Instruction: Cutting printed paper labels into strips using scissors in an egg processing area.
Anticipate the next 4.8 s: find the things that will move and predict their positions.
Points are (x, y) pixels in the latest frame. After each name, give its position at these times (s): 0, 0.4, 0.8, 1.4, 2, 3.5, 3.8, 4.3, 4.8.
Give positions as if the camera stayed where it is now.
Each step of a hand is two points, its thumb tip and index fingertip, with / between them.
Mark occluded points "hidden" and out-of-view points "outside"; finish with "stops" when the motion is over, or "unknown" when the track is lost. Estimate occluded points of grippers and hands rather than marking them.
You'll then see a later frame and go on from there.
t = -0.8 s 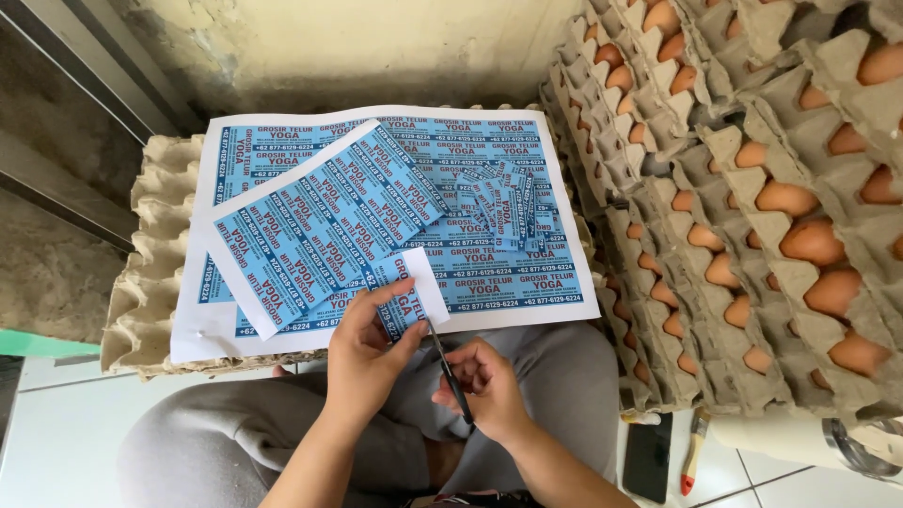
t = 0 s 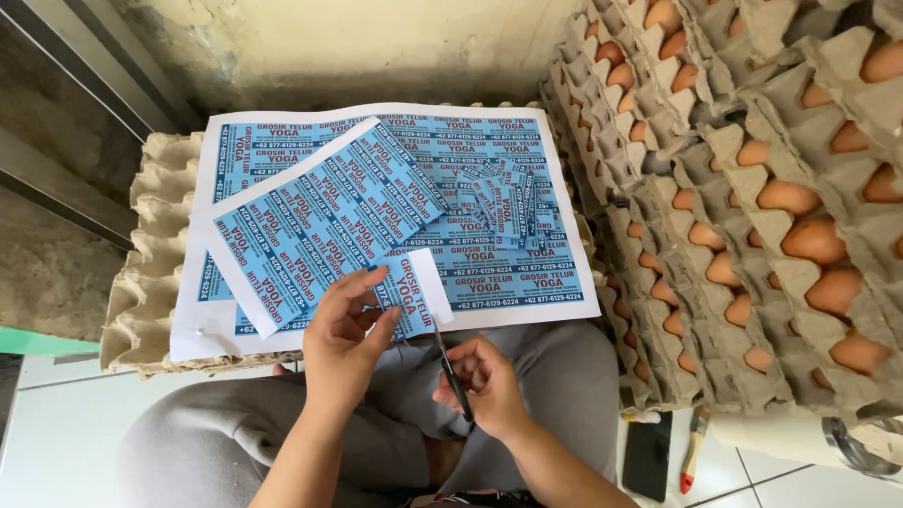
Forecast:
small blue label piece with white margin: (412, 294) (415, 296) (416, 295) (420, 299) (428, 303) (414, 295) stops
left hand: (395, 313)/(382, 275) (397, 316)/(384, 277) (397, 316)/(384, 277) (404, 319)/(393, 280) (409, 322)/(401, 285) (398, 318)/(382, 280) stops
right hand: (432, 395)/(450, 362) (434, 394)/(453, 363) (433, 394)/(453, 364) (436, 391)/(455, 362) (439, 391)/(457, 362) (449, 372)/(446, 335) stops

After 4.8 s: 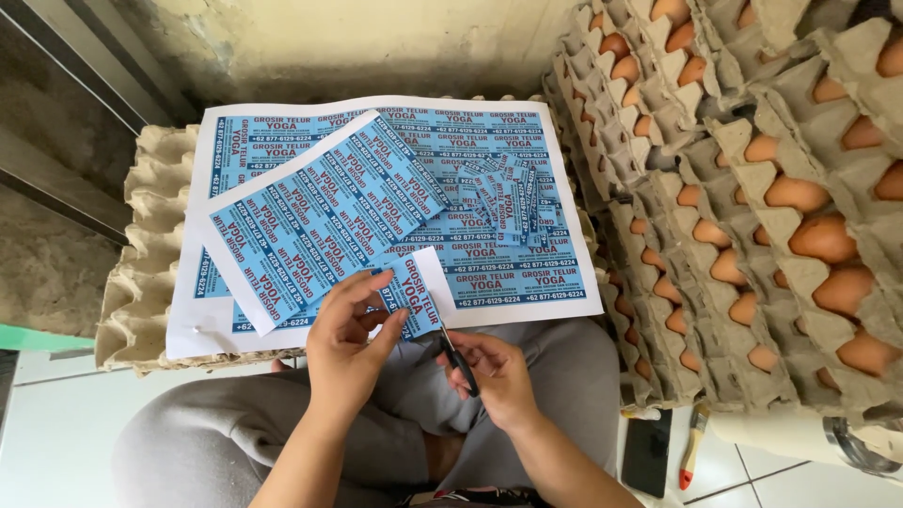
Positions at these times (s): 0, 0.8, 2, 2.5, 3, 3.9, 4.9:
small blue label piece with white margin: (416, 292) (420, 296) (428, 299) (434, 304) (434, 302) (438, 306) (442, 312)
left hand: (400, 317)/(386, 278) (406, 318)/(393, 281) (412, 321)/(401, 284) (416, 323)/(408, 287) (416, 323)/(408, 286) (422, 325)/(417, 291) (426, 329)/(423, 294)

